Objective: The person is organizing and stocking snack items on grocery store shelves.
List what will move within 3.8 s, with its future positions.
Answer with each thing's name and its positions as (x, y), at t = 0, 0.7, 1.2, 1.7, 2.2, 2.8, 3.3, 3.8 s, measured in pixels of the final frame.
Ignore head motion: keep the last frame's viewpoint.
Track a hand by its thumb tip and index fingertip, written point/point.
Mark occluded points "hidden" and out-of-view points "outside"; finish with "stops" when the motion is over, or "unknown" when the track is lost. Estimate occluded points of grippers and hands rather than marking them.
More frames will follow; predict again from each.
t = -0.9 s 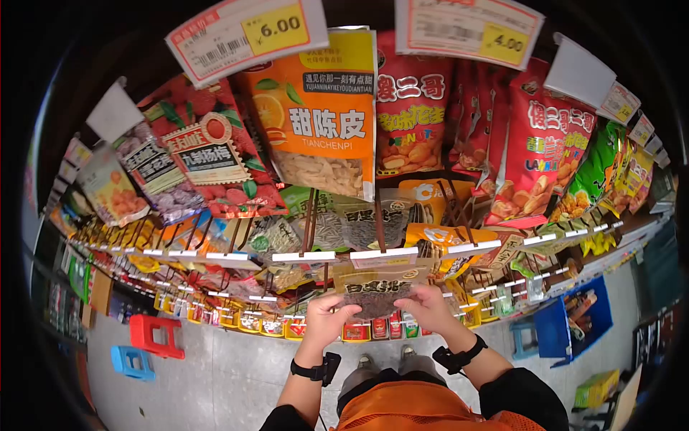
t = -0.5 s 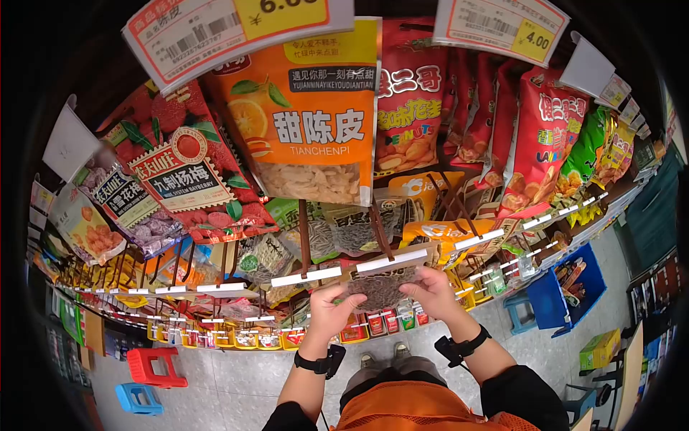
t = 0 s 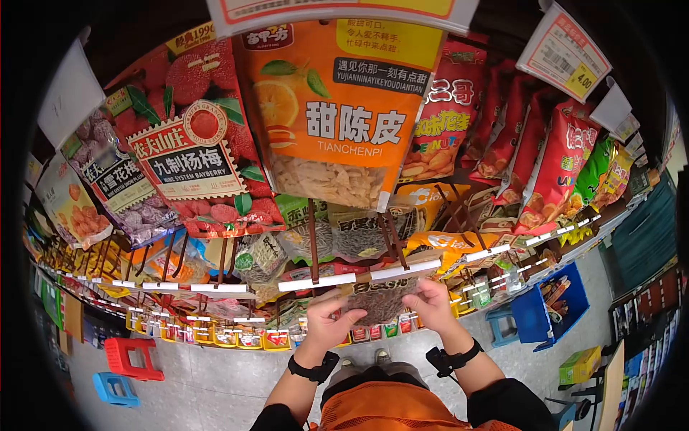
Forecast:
left hand: (364, 310)/(359, 296) (357, 313)/(350, 304) (358, 311)/(350, 302) (360, 304)/(350, 296) (350, 300)/(341, 291) (372, 275)/(374, 268) (381, 271)/(383, 261) (381, 269)/(389, 260)
right hand: (401, 300)/(402, 291) (414, 273)/(414, 261) (409, 274)/(405, 265) (399, 263)/(413, 252) (398, 268)/(400, 252) (402, 267)/(404, 258) (401, 267)/(404, 258) (406, 271)/(411, 259)

